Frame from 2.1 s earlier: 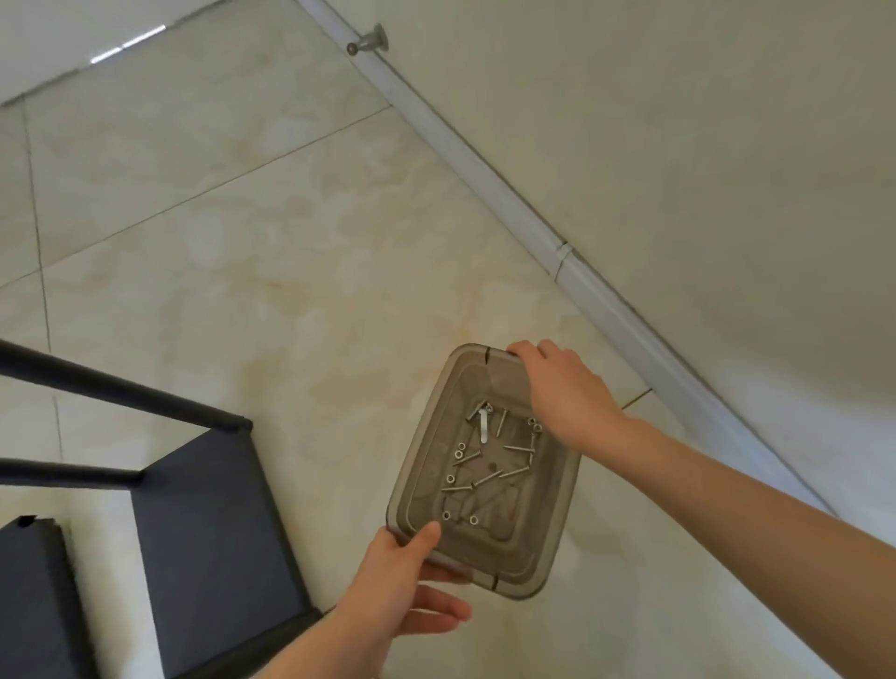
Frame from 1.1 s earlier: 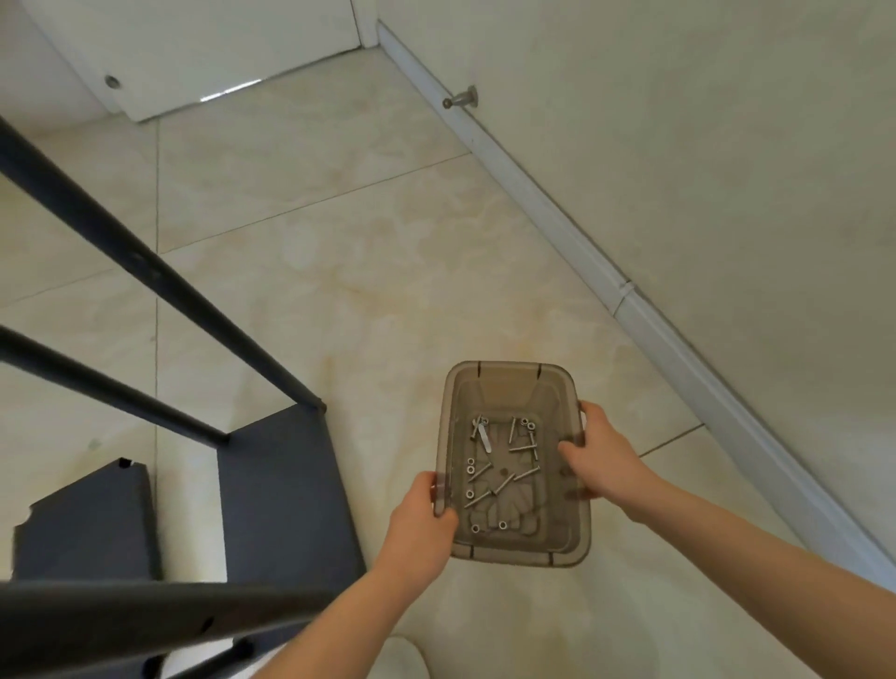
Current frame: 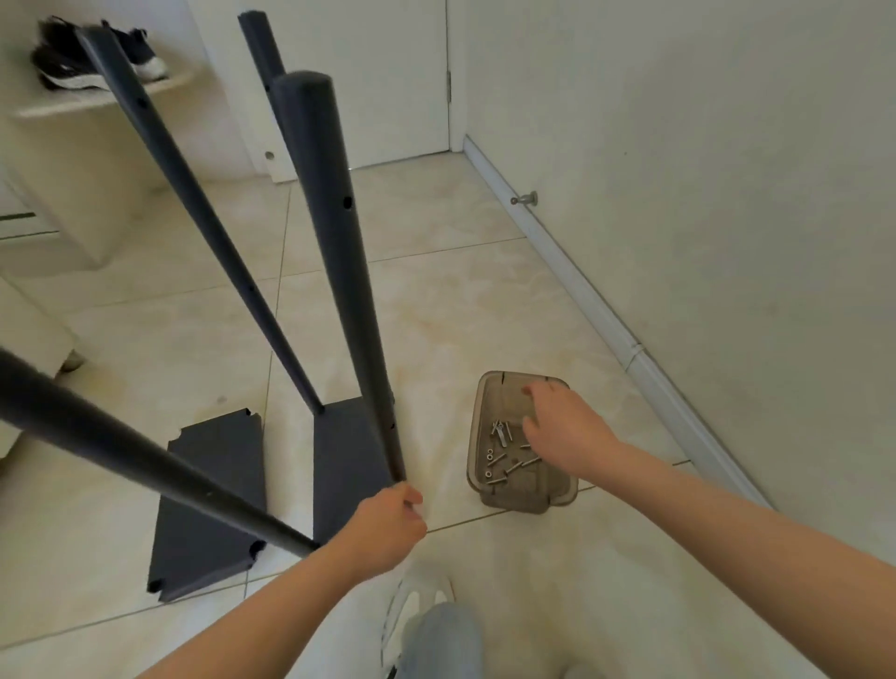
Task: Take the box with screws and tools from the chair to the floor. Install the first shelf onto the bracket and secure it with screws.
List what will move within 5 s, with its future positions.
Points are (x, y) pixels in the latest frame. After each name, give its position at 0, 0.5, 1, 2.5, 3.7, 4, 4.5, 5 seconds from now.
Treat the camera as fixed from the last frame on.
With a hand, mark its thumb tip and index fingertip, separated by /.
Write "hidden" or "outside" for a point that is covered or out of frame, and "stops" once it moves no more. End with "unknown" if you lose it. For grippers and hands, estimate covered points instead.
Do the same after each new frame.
black four-post rack frame with base: (353, 462) (353, 462) (354, 476) (340, 479) (364, 468) (363, 468) (363, 459) (362, 460)
left hand: (417, 518)/(422, 497) (251, 548)/(259, 551) (216, 474)/(198, 452) (194, 344)/(180, 340) (194, 424)/(200, 405) (175, 403)/(172, 376) (168, 393)/(162, 364) (163, 402)/(165, 375)
right hand: (528, 413)/(526, 385) (419, 397)/(415, 365) (364, 387)/(356, 348) (153, 440)/(135, 414) (424, 286)/(431, 261) (425, 292)/(432, 256) (429, 313)/(441, 286) (429, 365)/(451, 362)

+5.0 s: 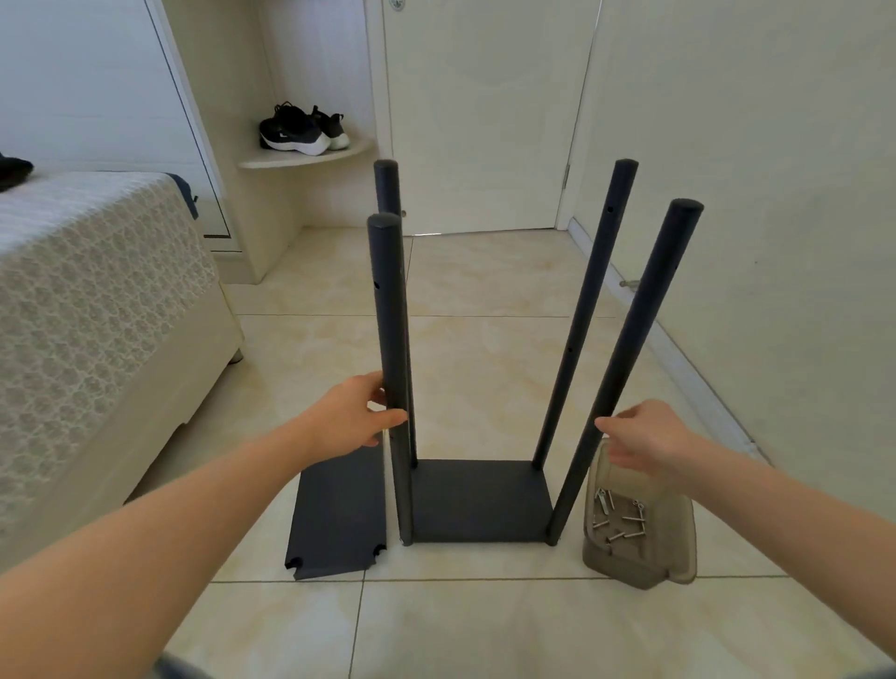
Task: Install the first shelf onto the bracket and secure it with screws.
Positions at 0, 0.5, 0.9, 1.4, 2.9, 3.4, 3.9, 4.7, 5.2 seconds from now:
black shelf panel with notched corners: (339, 504) (339, 504) (339, 504) (329, 500) (304, 442) (391, 385) (432, 351) (511, 128) (500, 173)
left hand: (404, 410)/(407, 390) (289, 472)/(297, 464) (260, 537)/(267, 530) (297, 572)/(301, 554) (182, 416)/(178, 421) (220, 357)/(222, 372) (222, 326)/(230, 344) (329, 82)/(318, 116) (364, 139)/(353, 163)
right hand: (597, 424)/(610, 425) (483, 509)/(486, 524) (401, 544)/(406, 550) (357, 572)/(374, 553) (394, 443)/(398, 449) (547, 364)/(532, 372) (642, 384)/(602, 363) (687, 90)/(692, 94) (633, 156)/(621, 169)

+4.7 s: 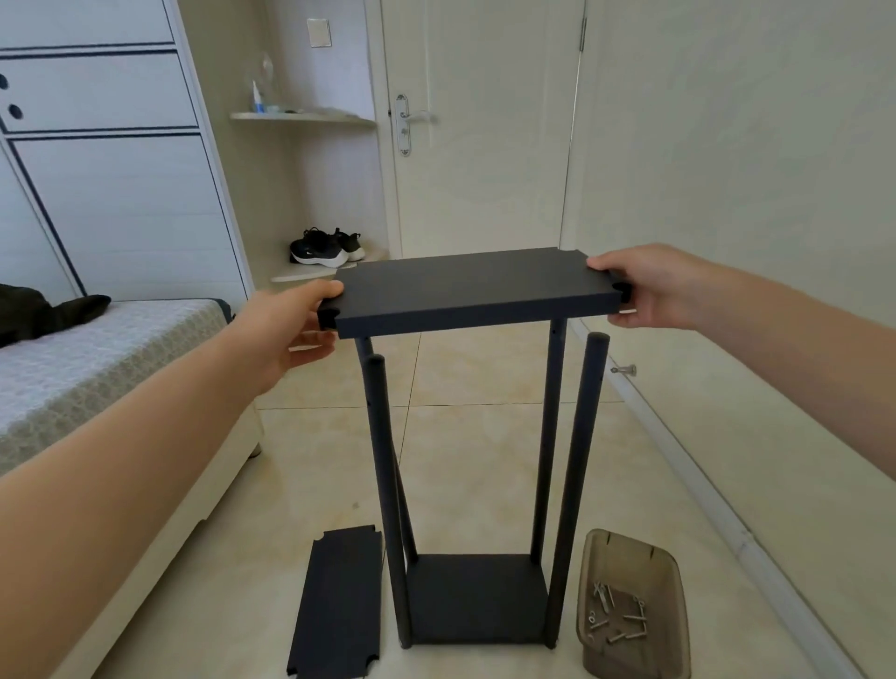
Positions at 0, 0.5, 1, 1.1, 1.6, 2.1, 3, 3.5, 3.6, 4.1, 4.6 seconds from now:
black shelf panel with notched corners: (472, 287) (473, 308) (477, 315) (478, 313) (483, 328) (480, 332) (484, 353) (492, 362) (489, 365) (487, 366) (480, 355)
left hand: (341, 282)/(333, 300) (367, 300)/(359, 314) (372, 308)/(364, 322) (373, 306)/(367, 322) (375, 327)/(371, 342) (372, 334)/(370, 345) (377, 336)/(379, 352) (391, 351)/(390, 363) (389, 354)/(388, 366) (387, 356)/(387, 367) (381, 354)/(385, 365)
right hand: (586, 269)/(590, 271) (569, 297)/(563, 304) (569, 298)/(563, 308) (570, 298)/(564, 308) (575, 302)/(569, 313) (578, 308)/(571, 315) (578, 335)/(574, 347) (593, 348)/(582, 357) (597, 355)/(587, 360) (624, 361)/(588, 358) (594, 341)/(570, 339)

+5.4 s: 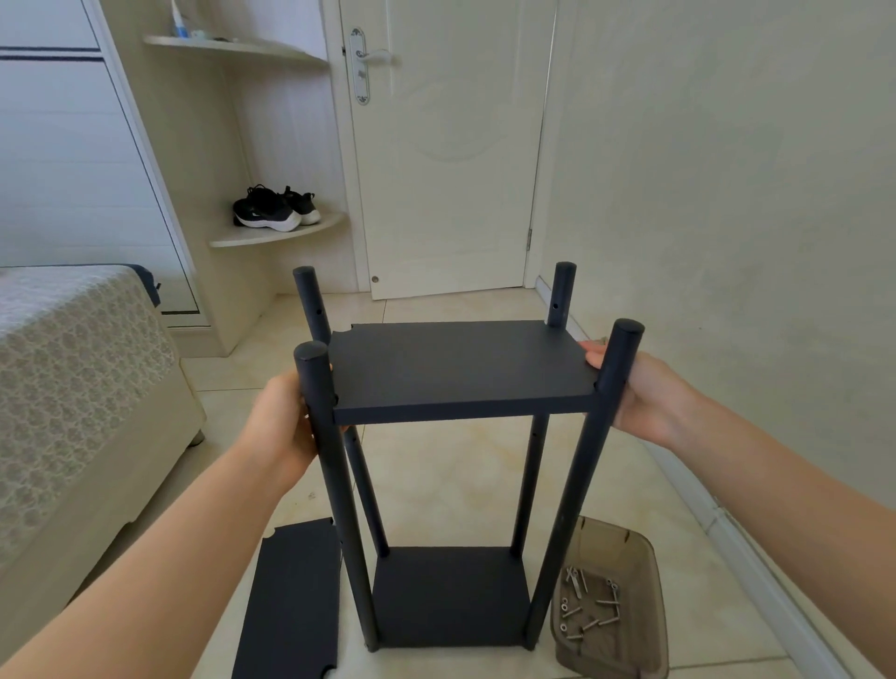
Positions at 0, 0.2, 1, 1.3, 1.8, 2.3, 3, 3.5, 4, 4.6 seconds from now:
black four-post rack frame with base: (449, 595) (449, 595) (449, 595) (449, 595) (449, 595) (449, 595) (449, 595) (452, 582) (447, 573) (452, 588)
black shelf panel with notched corners: (459, 368) (458, 379) (457, 431) (459, 446) (453, 476) (453, 483) (452, 481) (444, 474) (428, 466) (451, 474)
left hand: (305, 376)/(333, 381) (315, 384)/(339, 390) (333, 437)/(346, 445) (343, 455)/(353, 461) (357, 492)/(360, 496) (358, 511)/(359, 506) (357, 506)/(360, 498) (361, 526)/(370, 509) (385, 537)/(380, 522) (394, 541)/(393, 526)
right hand: (586, 359)/(569, 350) (586, 367)/(569, 356) (580, 425)/(562, 429) (579, 444)/(559, 445) (559, 466)/(553, 464) (563, 482)/(556, 487) (552, 550)/(558, 561) (523, 483)/(527, 481) (505, 441)/(506, 438) (529, 477)/(530, 472)

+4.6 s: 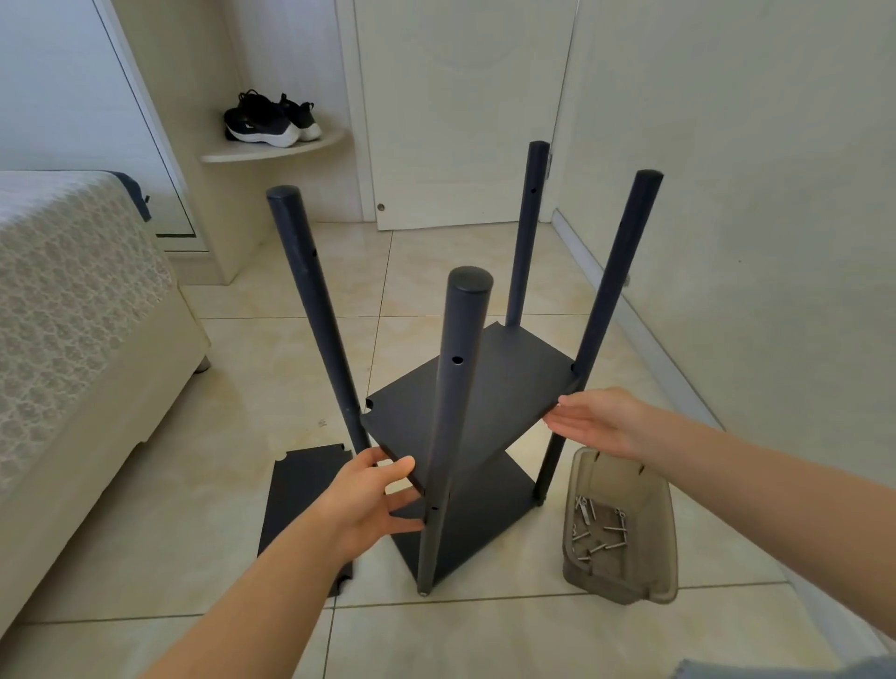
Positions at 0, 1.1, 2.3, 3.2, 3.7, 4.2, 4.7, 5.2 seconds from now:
black four-post rack frame with base: (472, 514) (449, 560) (476, 559) (466, 553) (468, 549) (474, 551) (474, 553) (446, 547)
black shelf panel with notched corners: (473, 403) (449, 410) (498, 416) (495, 419) (493, 416) (501, 416) (495, 418) (455, 413)
left hand: (414, 467)/(412, 453) (412, 471)/(414, 460) (497, 493)/(478, 474) (414, 437)/(401, 435) (424, 437)/(412, 436) (445, 436)/(432, 417) (440, 440)/(433, 425) (405, 449)/(391, 431)
right hand: (556, 408)/(556, 404) (450, 468)/(436, 480) (529, 492)/(511, 489) (526, 488)/(518, 486) (522, 487)/(516, 485) (525, 491)/(518, 493) (523, 501)/(516, 495) (497, 489)/(484, 476)

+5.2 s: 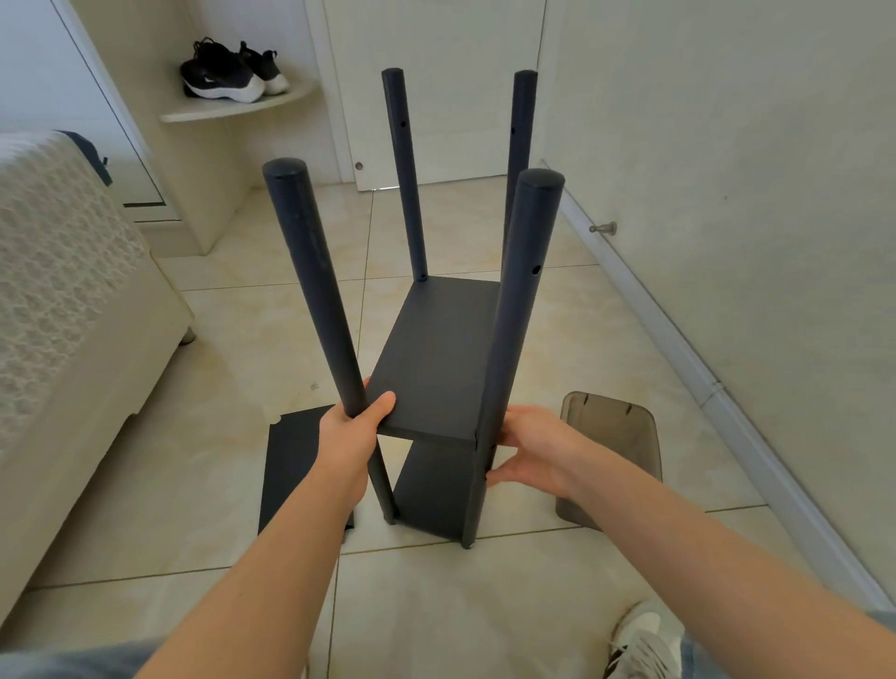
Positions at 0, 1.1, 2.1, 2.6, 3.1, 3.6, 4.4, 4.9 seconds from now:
translucent brown plastic box of screws: (610, 451) (610, 451) (606, 456) (560, 509) (555, 526) stops
black four-post rack frame with base: (435, 484) (449, 502) (458, 480) stops
silver screw: hidden hidden hidden hidden hidden hidden (531, 537) (502, 477)
left hand: (389, 395)/(375, 380) (449, 420)/(451, 415) (453, 419)/(453, 412) (452, 421)/(451, 414) (450, 421)/(453, 416) (453, 419)/(452, 414) (451, 420)/(453, 415) (451, 417)/(448, 407)
right hand: (482, 426)/(469, 416) (475, 417)/(468, 418) (583, 515)/(575, 491) (561, 561)/(546, 565) (549, 566)/(534, 561) (543, 559)/(531, 552) (534, 538)/(540, 544) (507, 492)/(506, 495)

